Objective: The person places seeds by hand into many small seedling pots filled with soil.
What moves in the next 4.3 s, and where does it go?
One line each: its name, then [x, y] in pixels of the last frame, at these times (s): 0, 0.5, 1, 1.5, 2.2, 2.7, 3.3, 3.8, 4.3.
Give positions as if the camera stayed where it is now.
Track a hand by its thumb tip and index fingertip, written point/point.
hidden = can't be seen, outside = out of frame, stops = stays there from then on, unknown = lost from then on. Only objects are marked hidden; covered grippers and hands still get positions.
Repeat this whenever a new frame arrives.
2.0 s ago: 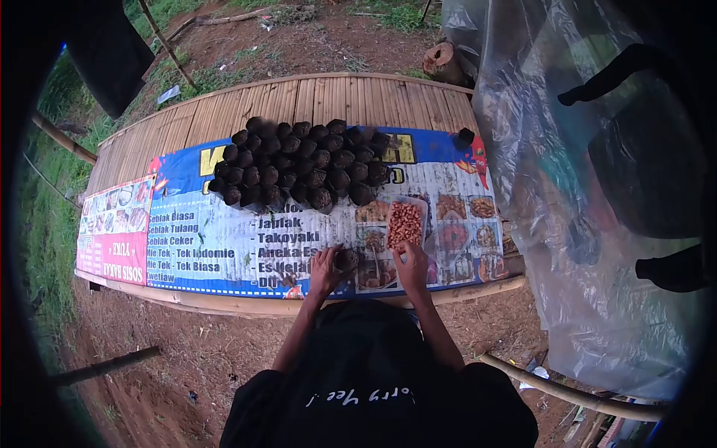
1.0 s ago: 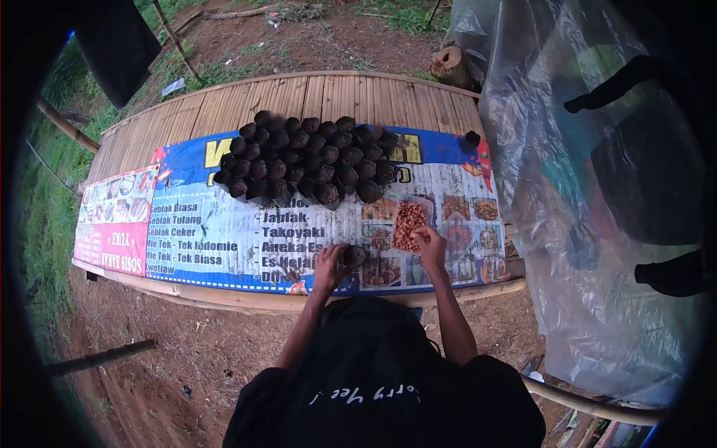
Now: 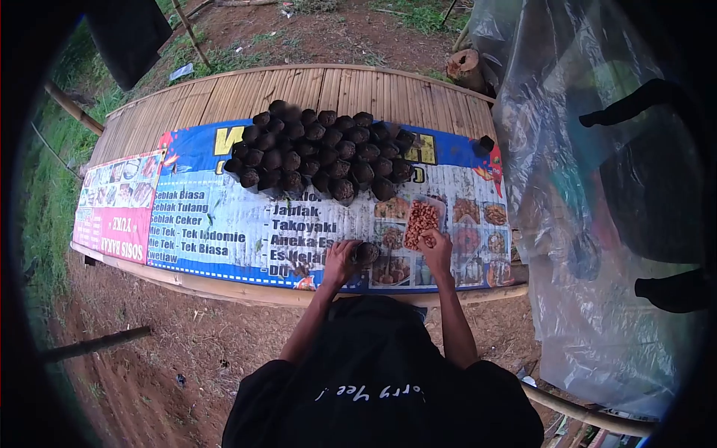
right hand: [420, 239]/[424, 236] [365, 255]/[367, 252] [365, 255]/[367, 252] [370, 246]/[375, 238] [363, 255]/[370, 243] [363, 253]/[370, 242] [371, 249]/[380, 243] [400, 270]/[405, 268] [383, 256]/[390, 249]

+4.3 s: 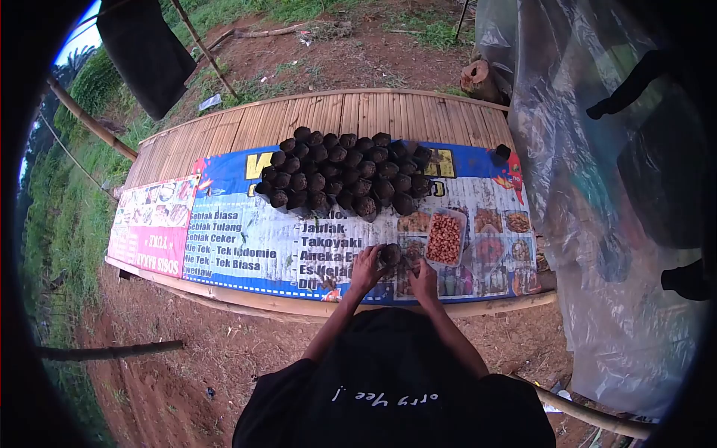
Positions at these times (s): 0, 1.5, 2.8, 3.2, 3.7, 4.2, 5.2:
thin wooden stick: [410, 267] [394, 253] [397, 253] [429, 226] [413, 239] stops
left hand: [389, 269]/[383, 245] [389, 270]/[386, 245] [387, 271]/[384, 245] [375, 261]/[374, 244] [385, 253]/[376, 257] [382, 256]/[378, 258] [383, 265]/[379, 267]
right hand: [407, 269]/[414, 262] [401, 255]/[401, 252] [403, 257]/[403, 252] [417, 241]/[421, 234] [398, 257]/[407, 259] [403, 257]/[407, 259] [404, 265]/[409, 268]

